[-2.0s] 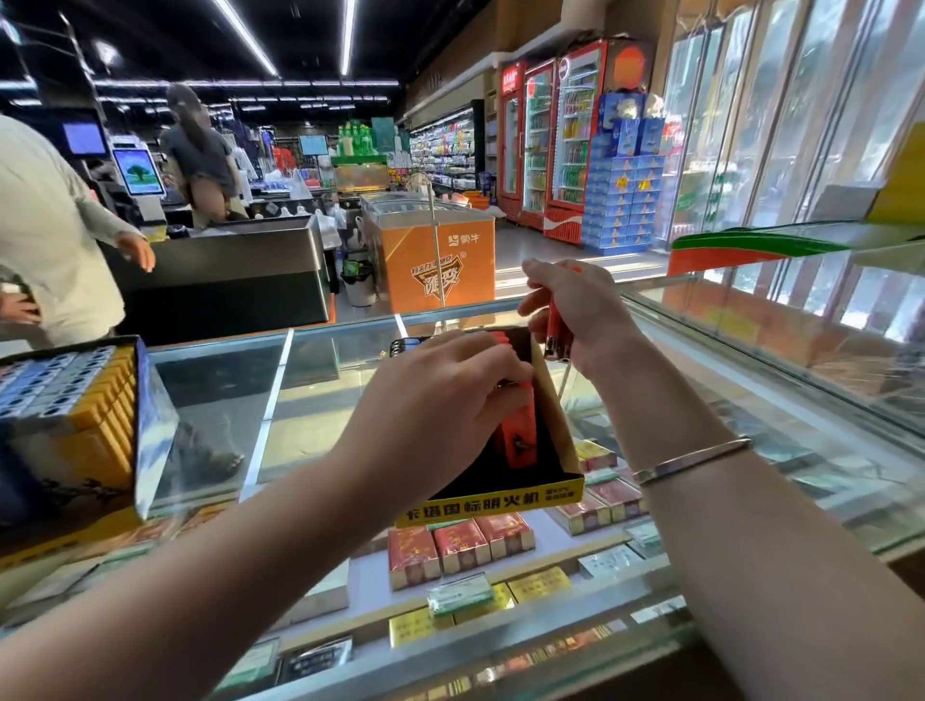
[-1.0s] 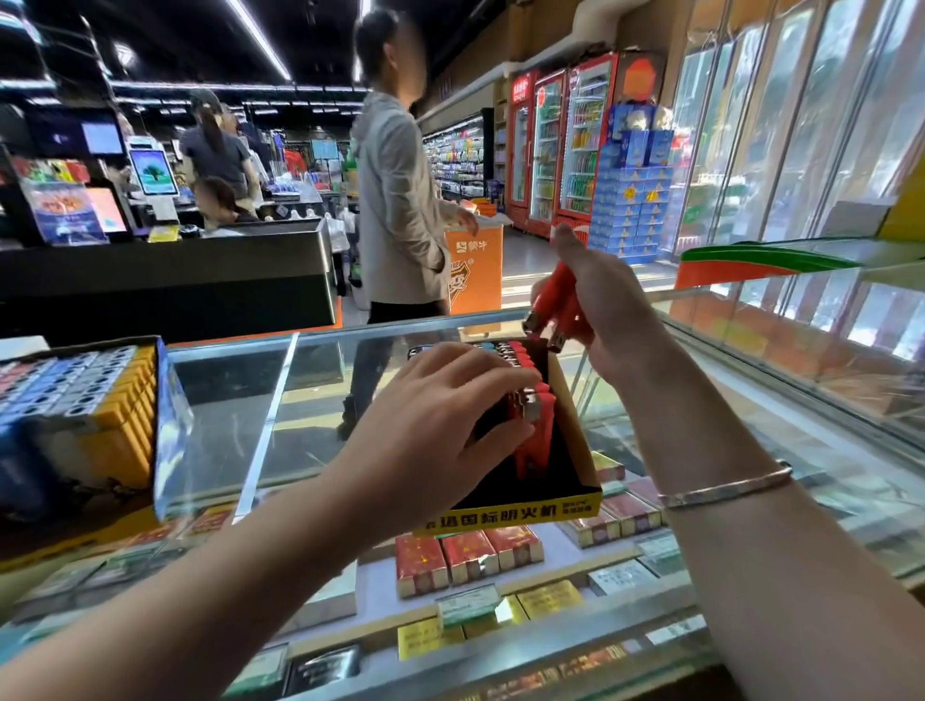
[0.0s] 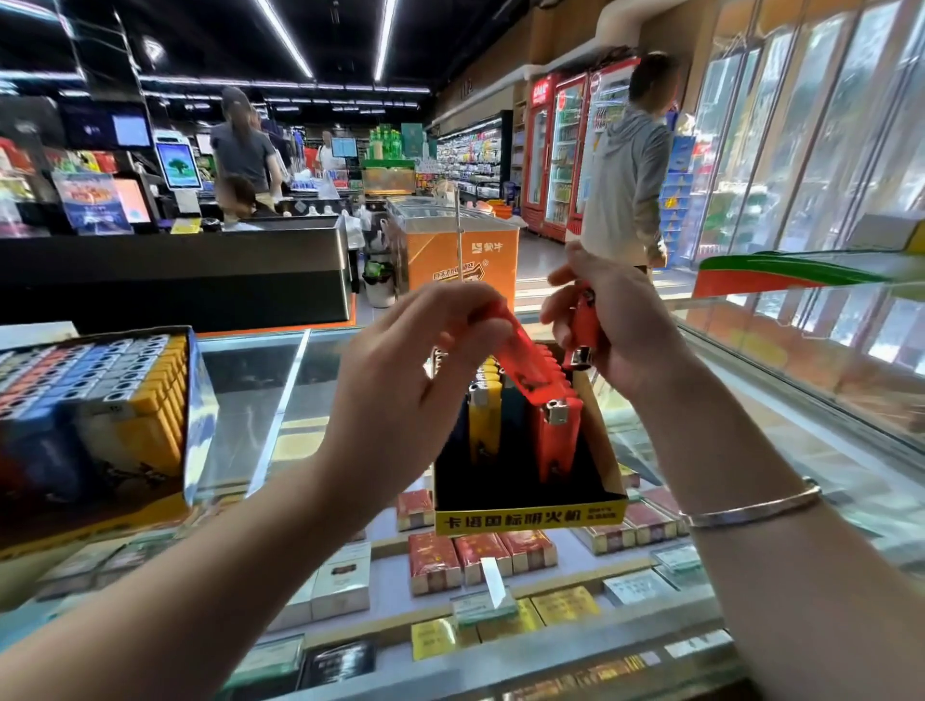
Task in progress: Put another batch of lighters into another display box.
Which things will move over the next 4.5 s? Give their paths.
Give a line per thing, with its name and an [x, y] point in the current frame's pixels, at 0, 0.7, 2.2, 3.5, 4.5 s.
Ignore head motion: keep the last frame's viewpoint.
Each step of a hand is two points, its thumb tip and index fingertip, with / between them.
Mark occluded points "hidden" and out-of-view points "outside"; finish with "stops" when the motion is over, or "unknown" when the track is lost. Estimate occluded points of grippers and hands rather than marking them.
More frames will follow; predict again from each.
red lighter: [523, 357] [565, 460] [563, 457] hidden hidden
red lighter: [584, 327] [579, 334] [519, 319] [571, 463] [570, 470]
left hand: [496, 315]/[500, 296] [585, 426]/[575, 404] [483, 322]/[487, 289] [588, 423]/[592, 398] [493, 363]/[485, 296]
right hand: [567, 240]/[550, 277] [568, 248]/[552, 282] [570, 213]/[552, 265] [509, 340]/[512, 342] [540, 328]/[547, 332]

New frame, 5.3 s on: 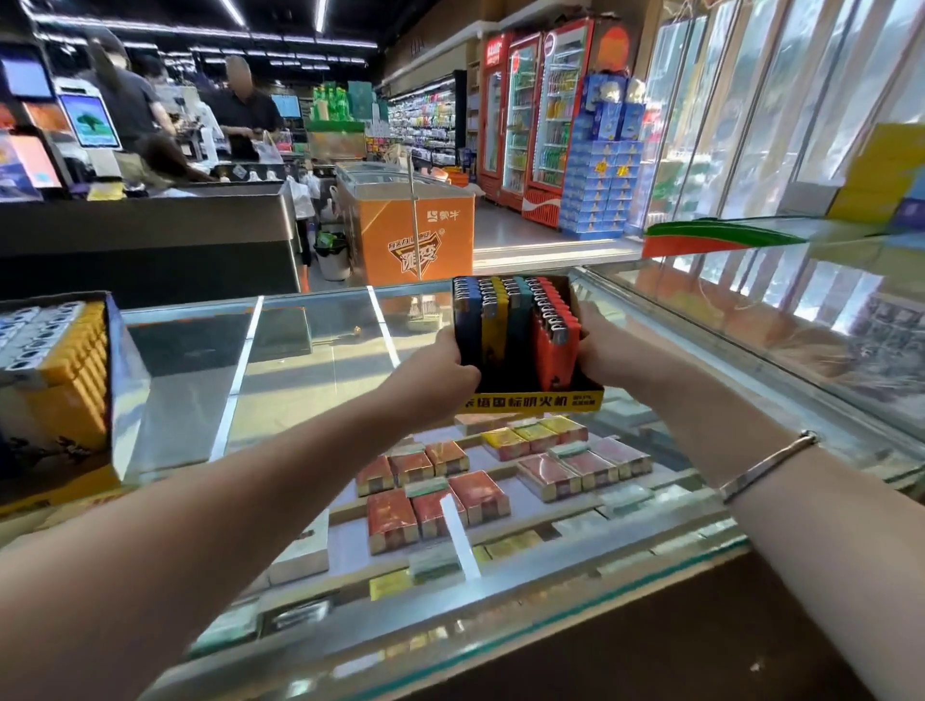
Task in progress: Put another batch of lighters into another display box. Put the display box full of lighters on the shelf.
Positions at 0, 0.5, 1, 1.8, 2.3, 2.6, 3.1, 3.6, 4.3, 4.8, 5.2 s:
yellow and black display box of lighters: [520, 344] [556, 311] [547, 315] [667, 321] outside outside outside outside outside outside outside
left hand: [468, 370]/[469, 338] [516, 329]/[520, 297] [508, 330]/[503, 300] [618, 324]/[641, 274] outside outside outside outside outside outside outside
right hand: [543, 344]/[548, 318] [586, 312]/[590, 296] [588, 320]/[588, 281] [717, 329]/[714, 300] outside unknown

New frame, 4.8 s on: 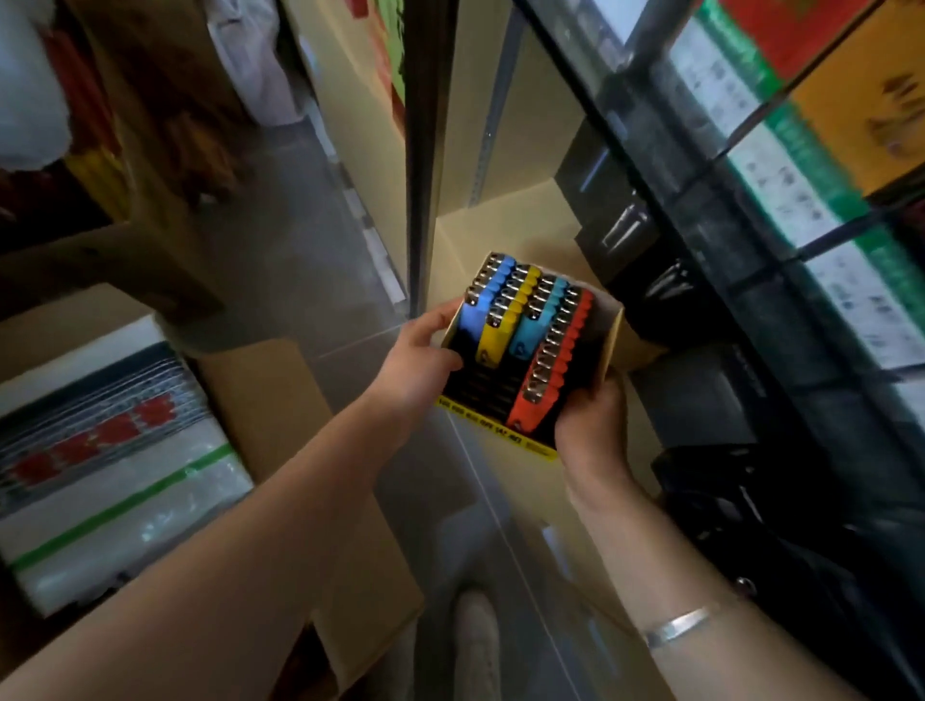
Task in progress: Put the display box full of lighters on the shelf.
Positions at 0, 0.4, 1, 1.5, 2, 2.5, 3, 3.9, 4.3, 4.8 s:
yellow and black display box of lighters: [526, 351] [537, 303] [524, 224] stops
left hand: [453, 369]/[483, 308] [473, 328]/[447, 303] [480, 295]/[467, 241] [466, 300]/[451, 242] [303, 491]/[313, 456] outside unknown
right hand: [559, 381]/[565, 354] [557, 349]/[574, 334] [535, 274]/[546, 252] [511, 303]/[537, 284] [466, 472]/[448, 454] outside outside unknown

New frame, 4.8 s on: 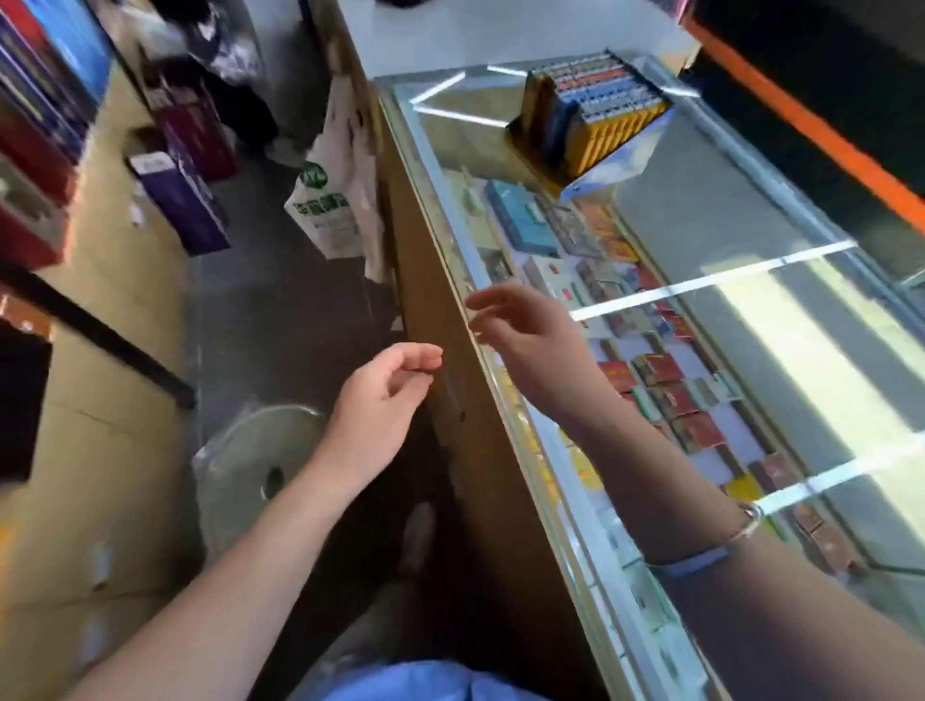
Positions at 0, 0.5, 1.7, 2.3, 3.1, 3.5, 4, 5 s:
blue and orange display box full of lighters: [593, 123] [593, 123] [612, 196] [705, 355] [874, 518] outside hidden hidden
left hand: [425, 377]/[445, 355] [501, 152]/[508, 131] [586, 120]/[594, 166] [691, 296]/[677, 317] [885, 409]/[868, 436] outside unknown
right hand: [482, 322]/[461, 309] [610, 194]/[620, 185] [699, 196]/[659, 191] [813, 379]/[770, 362] outside unknown

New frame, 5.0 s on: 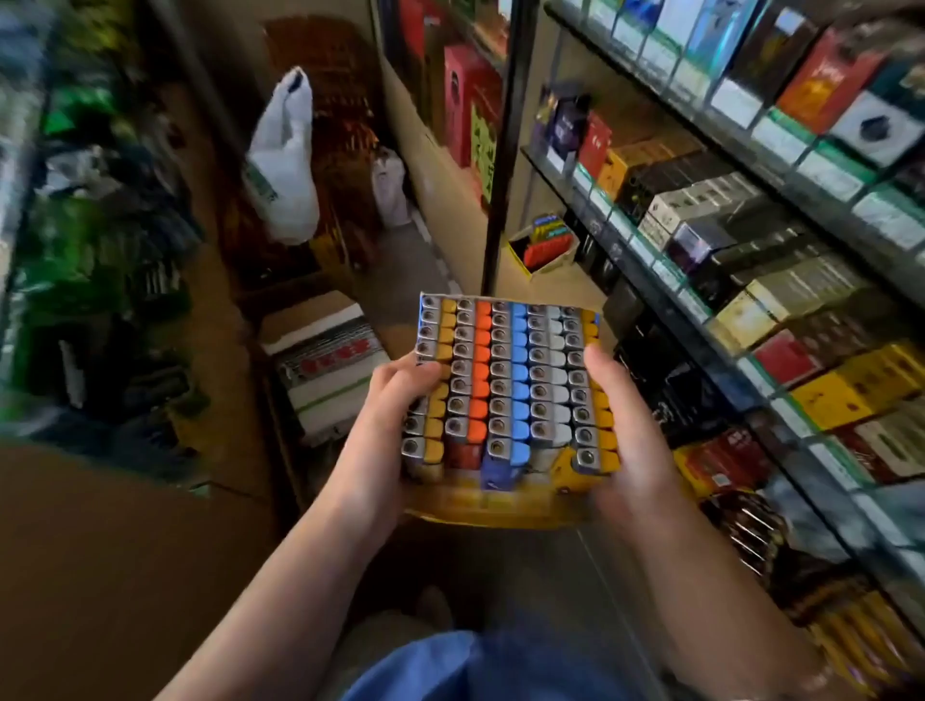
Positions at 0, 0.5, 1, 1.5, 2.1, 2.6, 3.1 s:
blue and orange display box full of lighters: [506, 408] [540, 301] [534, 296] [559, 307] [561, 309] [569, 288] [575, 276]
left hand: [438, 368]/[445, 359] [508, 271]/[497, 280] [519, 270]/[512, 284] [544, 287]/[549, 293] [519, 316]/[524, 329] [533, 307]/[533, 291] [545, 298]/[550, 287]
right hand: [580, 352]/[540, 351] [566, 272]/[567, 286] [555, 280]/[548, 281] [580, 298]/[579, 303] [581, 303]/[582, 306] [584, 297]/[597, 311] [596, 288]/[601, 299]

